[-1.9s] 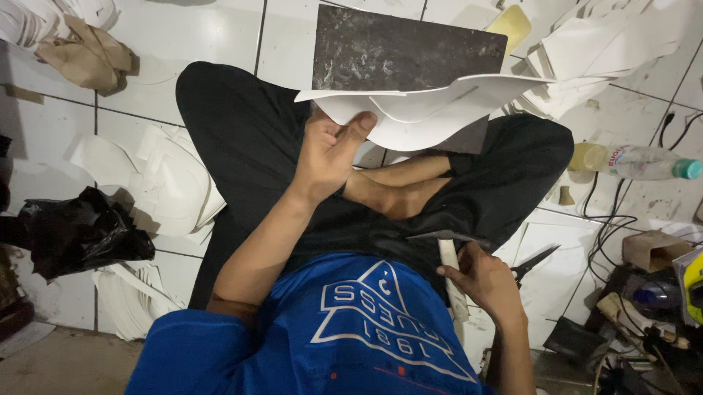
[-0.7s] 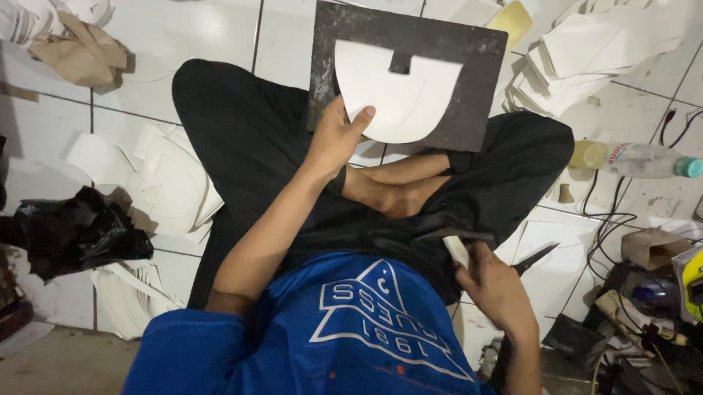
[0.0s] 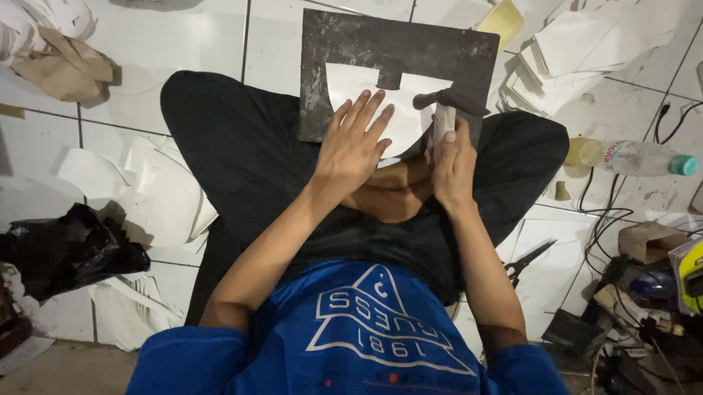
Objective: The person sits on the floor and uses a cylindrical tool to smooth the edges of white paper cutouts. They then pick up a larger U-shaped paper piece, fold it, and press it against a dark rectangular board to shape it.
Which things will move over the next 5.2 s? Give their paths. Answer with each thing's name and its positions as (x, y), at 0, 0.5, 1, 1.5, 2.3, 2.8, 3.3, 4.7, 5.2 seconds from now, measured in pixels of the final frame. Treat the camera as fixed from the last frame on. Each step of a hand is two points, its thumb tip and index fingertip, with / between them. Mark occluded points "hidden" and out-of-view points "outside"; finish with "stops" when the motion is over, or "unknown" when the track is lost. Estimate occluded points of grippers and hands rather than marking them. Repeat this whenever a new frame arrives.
hammer with pale handle: (444, 123) (427, 104) (441, 119) (445, 127) (416, 162) (388, 132) (387, 95) (492, 256) (492, 256)
white U-shaped cutout: (393, 136) (392, 136) (397, 139) (386, 132) (377, 140) (375, 141) (377, 137) (387, 141) (380, 146)
small white notched cutout: (393, 106) (391, 105) (394, 107) (387, 104) (384, 107) (383, 107) (374, 106) (380, 120) (372, 134)
left hand: (390, 140)/(393, 107) (388, 137)/(399, 112) (375, 167)/(394, 114) (369, 141)/(374, 137) (359, 153)/(363, 146) (363, 152)/(360, 149) (365, 150)/(361, 151) (397, 174)/(399, 167) (403, 177)/(399, 174)
right hand: (454, 135)/(439, 119) (435, 106)/(427, 130) (449, 122)/(438, 141) (449, 141)/(444, 157) (419, 168)/(412, 169) (394, 136)/(396, 146) (397, 94)/(392, 119) (401, 175)/(414, 170) (417, 171)/(411, 169)

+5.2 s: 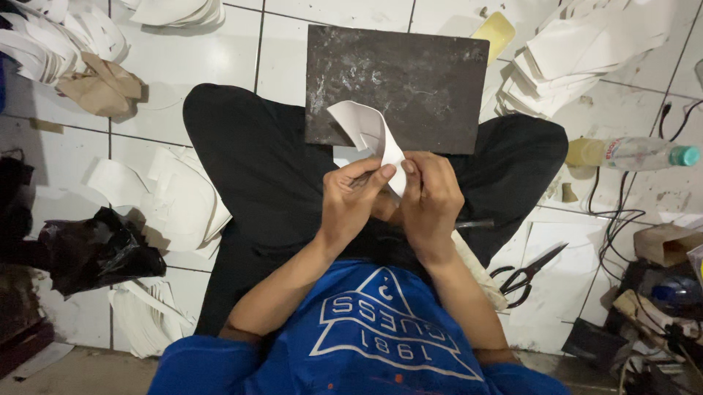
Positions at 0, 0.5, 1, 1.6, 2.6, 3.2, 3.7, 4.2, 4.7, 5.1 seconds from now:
white U-shaped cutout: (376, 137) (400, 169) (392, 160) (398, 182) (351, 135) (358, 149) (408, 177) (390, 170) (365, 135) (361, 145)
small white notched cutout: (368, 126) (398, 141) (414, 168) (418, 155) (381, 130) (391, 132) (413, 102) (450, 88) (453, 112) (437, 102)
left hand: (398, 166)/(395, 165) (387, 194)/(381, 185) (409, 174)/(395, 163) (408, 172)/(409, 169) (407, 168)/(406, 161) (401, 161)/(399, 168) (386, 152)/(388, 146) (439, 186)/(424, 152) (327, 125)/(354, 100) (401, 167)/(403, 156)
right hand: (409, 157)/(405, 158) (408, 165)/(420, 135) (406, 188)/(412, 151) (409, 177)/(421, 156) (412, 165)/(419, 160) (420, 164)/(423, 165) (434, 170)/(450, 133) (412, 151)/(423, 164) (511, 135)/(491, 132) (444, 154)/(438, 144)

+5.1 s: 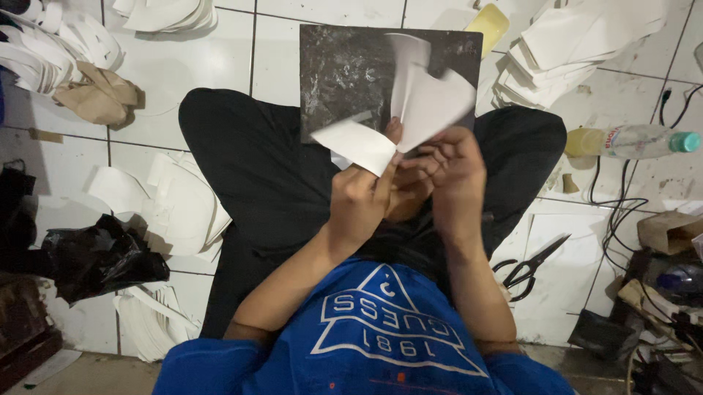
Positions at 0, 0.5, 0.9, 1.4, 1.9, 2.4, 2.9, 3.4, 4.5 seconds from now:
white U-shaped cutout: (354, 143) (357, 144) (330, 169) (186, 126) (172, 128) (165, 134) (166, 129) (173, 127) outside
small white notched cutout: (428, 97) (437, 133) (460, 151) (511, 60) outside outside outside outside outside
left hand: (395, 163)/(396, 152) (372, 146)/(378, 156) (312, 157)/(326, 130) (184, 122)/(183, 106) (141, 124)/(133, 112) (129, 133)/(134, 123) (128, 135)/(138, 121) (132, 130)/(141, 118) outside
right hand: (438, 148)/(432, 139) (447, 158)/(448, 153) (494, 160)/(500, 176) (537, 82)/(565, 101) outside outside outside outside outside

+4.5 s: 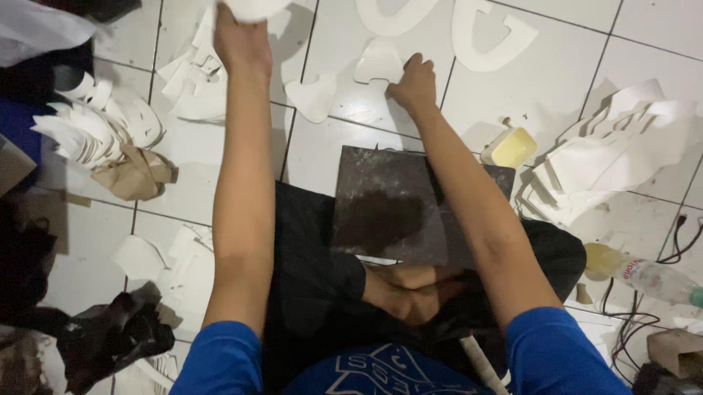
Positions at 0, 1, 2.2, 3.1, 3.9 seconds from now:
white U-shaped cutout: (255, 9) (273, 15) hidden hidden hidden
white U-shaped cutout: (393, 16) outside (408, 264) (350, 232) (350, 232)
white U-shaped cutout: (489, 42) (506, 33) (578, 305) (576, 305) (604, 358)
small white notched cutout: (312, 98) (312, 98) (312, 98) (312, 98) (390, 145)
left hand: (226, 14)/outside (405, 40)/(398, 22) (384, 306)/(398, 278) (287, 211)/(284, 229) (380, 139)/(369, 135)
right hand: (390, 90)/(409, 69) (507, 48)/(509, 42) (606, 309)/(609, 308) (610, 320)/(621, 302) (625, 377)/(635, 361)

